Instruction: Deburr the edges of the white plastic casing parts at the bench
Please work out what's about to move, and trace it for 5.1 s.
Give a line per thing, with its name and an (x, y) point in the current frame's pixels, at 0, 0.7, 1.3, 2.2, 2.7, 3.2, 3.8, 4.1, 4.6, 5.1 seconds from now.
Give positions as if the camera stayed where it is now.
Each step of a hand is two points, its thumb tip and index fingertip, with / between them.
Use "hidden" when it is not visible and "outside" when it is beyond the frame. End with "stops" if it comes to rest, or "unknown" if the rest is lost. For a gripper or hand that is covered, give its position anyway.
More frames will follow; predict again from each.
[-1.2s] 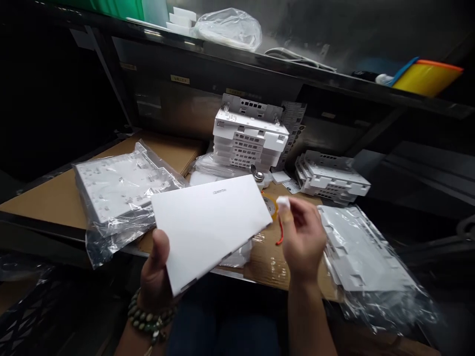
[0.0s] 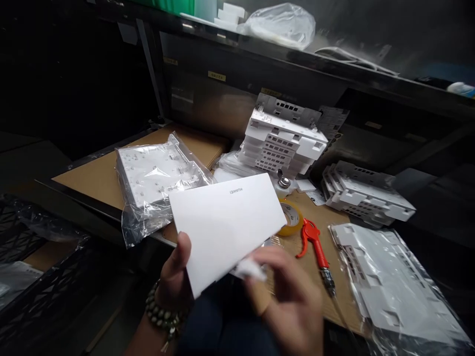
white plastic casing panel: (225, 227) (233, 232) (236, 232) (242, 227) (252, 235) (258, 245) (264, 255) (268, 253) (266, 250) (254, 221)
small white wipe: (249, 269) (228, 307) (235, 306) (375, 278) (331, 249) (335, 247) (345, 255) (342, 252) (348, 278) (285, 278)
left hand: (175, 229)/(203, 202) (210, 239)/(227, 213) (221, 242)/(238, 219) (175, 208)/(216, 203) (191, 208)/(237, 207) (219, 229)/(226, 218) (263, 262)/(256, 253) (259, 262)/(256, 252) (217, 220)/(226, 209) (216, 216)/(231, 203)
right hand: (255, 262)/(255, 255) (227, 295)/(225, 304) (235, 297)/(233, 302) (377, 278)/(365, 283) (332, 245)/(328, 245) (334, 245)/(325, 240) (353, 254)/(335, 254) (346, 252)/(332, 253) (356, 274)/(338, 274) (287, 284)/(292, 273)

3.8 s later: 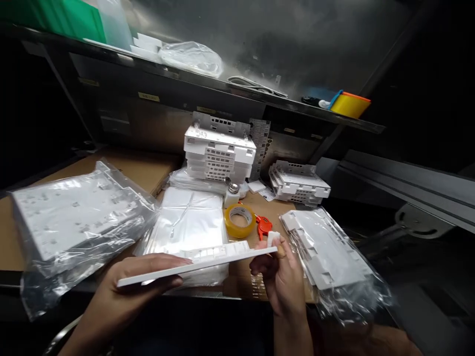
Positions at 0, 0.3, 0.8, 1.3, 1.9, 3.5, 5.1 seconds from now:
white plastic casing panel: (200, 264) (207, 260) (211, 258) (190, 234) (188, 237) (190, 281) (167, 267)
small white wipe: (273, 239) (273, 237) (279, 258) (224, 279) (156, 306) (256, 224) hidden
left hand: (190, 272)/(188, 265) (189, 273)/(189, 264) (156, 244)/(171, 228) (147, 241)/(162, 223) (159, 242)/(186, 214) (137, 284)/(154, 254) (104, 295)/(127, 276)
right hand: (275, 236)/(269, 241) (271, 237)/(268, 241) (281, 252)/(272, 257) (221, 283)/(220, 272) (161, 305)/(150, 302) (258, 228)/(254, 222) (251, 192)/(252, 184)

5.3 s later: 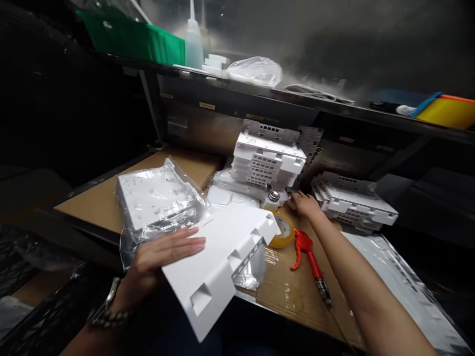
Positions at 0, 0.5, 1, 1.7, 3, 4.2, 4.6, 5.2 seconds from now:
white plastic casing panel: (219, 257) (221, 245) (236, 242) (239, 242) hidden hidden hidden (243, 316)
white sponge pad: hidden (303, 211) (253, 307) (266, 291) (296, 207) stops
red air blow gun: (308, 252) (308, 252) (308, 252) (308, 252) (308, 252) hidden (329, 275) (324, 273)
left hand: (186, 252)/(200, 247) (189, 260)/(212, 250) (207, 264)/(230, 255) (213, 261)/(234, 253) unknown
right hand: (287, 205)/(289, 198) (300, 220)/(303, 209) (253, 327)/(244, 301) (258, 317)/(249, 295) (310, 260)/(311, 258) unknown

